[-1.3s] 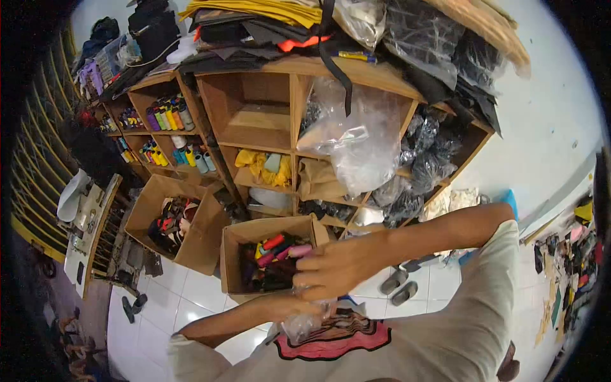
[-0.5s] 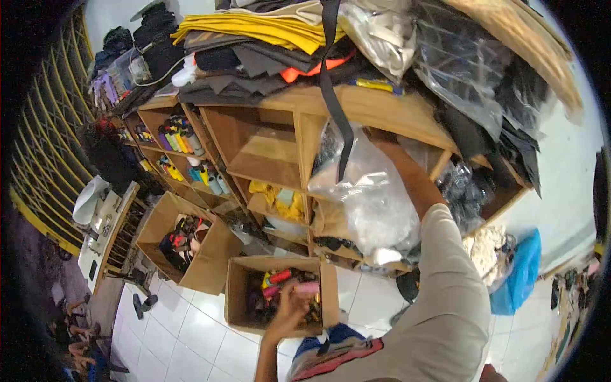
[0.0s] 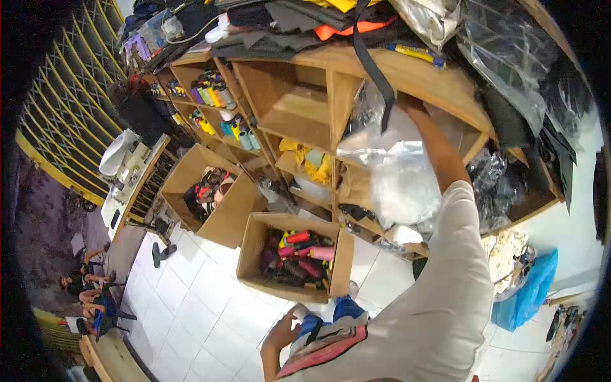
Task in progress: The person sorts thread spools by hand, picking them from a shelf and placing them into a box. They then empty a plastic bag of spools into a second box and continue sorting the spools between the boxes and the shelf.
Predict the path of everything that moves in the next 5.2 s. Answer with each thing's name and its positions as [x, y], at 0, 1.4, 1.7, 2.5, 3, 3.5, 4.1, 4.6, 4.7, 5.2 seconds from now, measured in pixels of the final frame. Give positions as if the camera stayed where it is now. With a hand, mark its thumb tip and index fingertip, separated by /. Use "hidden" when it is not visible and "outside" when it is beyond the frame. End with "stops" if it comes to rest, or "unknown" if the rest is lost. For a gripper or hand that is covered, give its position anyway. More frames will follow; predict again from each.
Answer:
red thread spool: [298, 237] [298, 237] [298, 237] [296, 233] [307, 243] [276, 268] [269, 268] [272, 270] [270, 270] [264, 268]
left hand: [300, 327]/[295, 307] [240, 325]/[245, 318] [232, 301]/[237, 297] [234, 231]/[237, 227] [235, 273]/[236, 271] [254, 282]/[256, 282] [288, 233]/[289, 236] [286, 233]/[287, 235] [284, 233]/[286, 235] [267, 251]/[270, 250]
right hand: [391, 98]/[398, 81] [290, 275]/[299, 265] [285, 253]/[295, 250] [294, 231]/[320, 242] [301, 240]/[323, 241] [281, 267]/[294, 261] [278, 268]/[287, 263] [277, 267]/[288, 264] [276, 268]/[287, 265] [271, 268]/[279, 263]

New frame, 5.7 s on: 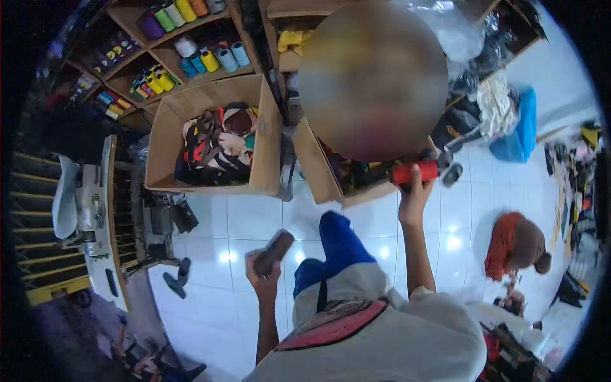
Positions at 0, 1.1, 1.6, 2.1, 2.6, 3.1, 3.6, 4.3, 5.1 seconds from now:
light pink thread spool: [385, 130] [385, 130] [385, 130] [383, 135] [328, 138] [200, 160] [190, 168] stops
dark grey thread spool: hidden hidden hidden hidden hidden hidden [262, 175] [239, 154] [239, 154]
left hand: [277, 262]/[264, 255] [271, 102]/[266, 112] [333, 129]/[322, 117] [222, 116]/[193, 113] [346, 104]/[335, 101] [266, 123]/[260, 113] [299, 131]/[283, 128] [305, 144]/[297, 126] [199, 131]/[174, 135]
right hand: [417, 167]/[421, 162] [349, 112]/[347, 83] [370, 150]/[372, 140] [379, 128]/[387, 135] [385, 135]/[379, 125] [365, 176]/[357, 170] [350, 147]/[347, 148] [338, 164]/[341, 169] [326, 163]/[328, 159]

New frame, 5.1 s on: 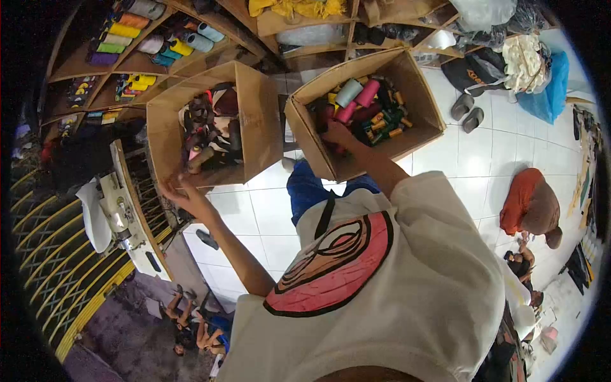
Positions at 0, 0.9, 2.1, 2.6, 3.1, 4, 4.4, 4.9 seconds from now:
purple thread spool: hidden [262, 153] [186, 128] stops
hot pink thread spool: hidden hidden [335, 145] [335, 145] [335, 145] [338, 146] [339, 146] [351, 99]
left hand: [181, 176]/[163, 178] [281, 150]/[260, 138] [277, 155]/[273, 144] [289, 185]/[288, 176] [298, 178]/[298, 168] [297, 203]/[296, 194] [312, 181]/[311, 173] [322, 185]/[322, 175]
right hand: [325, 129]/[328, 123] [345, 133]/[344, 125] [355, 136]/[354, 120] [356, 150]/[351, 141] [354, 126]/[357, 114] [339, 145]/[332, 134] [345, 145]/[340, 136] [352, 119]/[352, 117]

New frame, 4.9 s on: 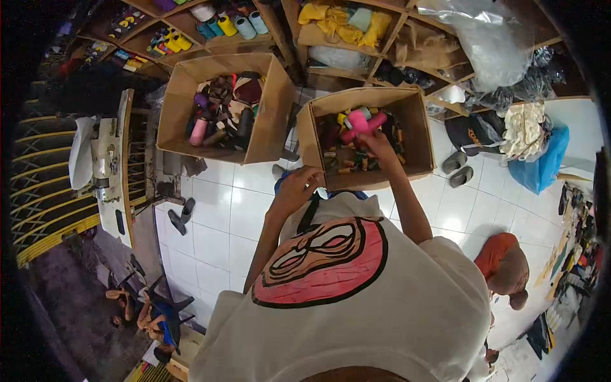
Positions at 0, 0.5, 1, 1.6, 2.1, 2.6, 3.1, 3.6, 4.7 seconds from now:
hot pink thread spool: [359, 122] [238, 99] [229, 100] stops
deep pink thread spool: [347, 136] [347, 136] [351, 133] [352, 143] [231, 107] [231, 136] stops
maroon thread spool: hidden hidden hidden hidden hidden hidden [364, 134] [249, 93] hidden
dark crimson thread spool: hidden hidden hidden hidden hidden [332, 134] [332, 134] hidden [346, 139]
left hand: [318, 181]/[321, 172] [319, 182]/[320, 175] [302, 193]/[303, 186] [321, 186]/[322, 179] [314, 193]/[315, 185] [300, 207]/[302, 199] [306, 204]/[308, 195] [297, 199]/[300, 190] [302, 195]/[306, 188]
right hand: [358, 135]/[357, 134] [339, 108]/[338, 103] [337, 140]/[341, 142] [366, 135]/[352, 141] [318, 119]/[314, 115] [356, 144]/[360, 134] [360, 125]/[363, 123] [342, 65]/[342, 63] [358, 134]/[359, 137]

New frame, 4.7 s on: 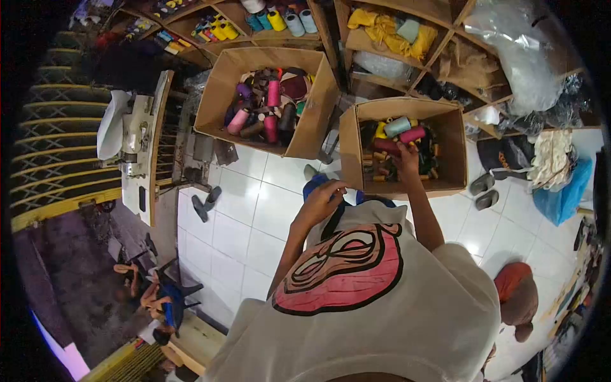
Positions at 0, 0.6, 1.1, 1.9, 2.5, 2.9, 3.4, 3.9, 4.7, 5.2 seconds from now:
dark crimson thread spool: [387, 146] [327, 80] hidden hidden hidden hidden hidden hidden hidden hidden
dark reddish-brown thread spool: hidden hidden hidden [377, 150] [366, 86] [298, 80] hidden hidden hidden hidden
yellow thread spool: [380, 131] [380, 131] [380, 131] [380, 131] [380, 131] [380, 131] [380, 131] [380, 131] [389, 148] [378, 166]
left hand: [342, 194]/[347, 188] [343, 196]/[347, 192] [345, 200]/[348, 193] [346, 196]/[350, 188] [340, 201]/[343, 192] [345, 197]/[350, 187] [348, 187]/[352, 180] [361, 193]/[367, 186] [374, 188]/[379, 181] [378, 182]/[377, 154]
right hand: [399, 143]/[399, 146] [403, 117]/[395, 104] [391, 138]/[389, 138] [374, 148]/[378, 147] [405, 120]/[399, 110] [425, 144]/[425, 141] [406, 137]/[405, 134] [366, 142]/[370, 138] [377, 163]/[380, 149] [391, 173]/[381, 164]

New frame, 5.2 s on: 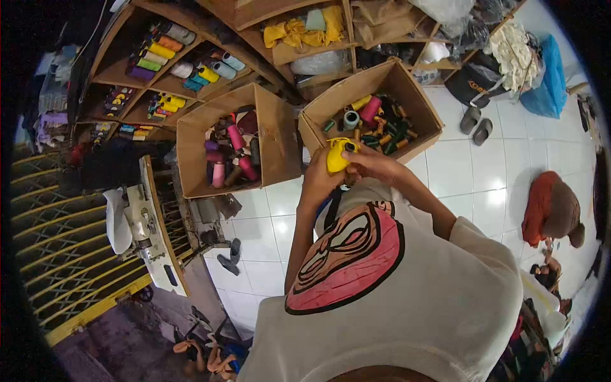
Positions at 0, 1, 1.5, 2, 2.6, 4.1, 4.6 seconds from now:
yellow thread spool: [339, 156] [298, 118] [232, 155] stops
pale blue thread spool: [351, 119] [351, 119] [351, 119] [349, 121] [359, 132] [217, 153] [217, 153]
left hand: [343, 169]/[331, 145] [336, 192]/[335, 180] [334, 193]/[334, 182] [335, 194]/[336, 185] [332, 199]/[331, 189] [353, 187]/[353, 176] [370, 162]/[369, 154]
right hand: [345, 156]/[337, 152] [310, 127]/[304, 120] [331, 139]/[326, 137] [349, 133]/[349, 122] [361, 125]/[365, 123] [383, 115]/[378, 113] [383, 119]/[383, 118]

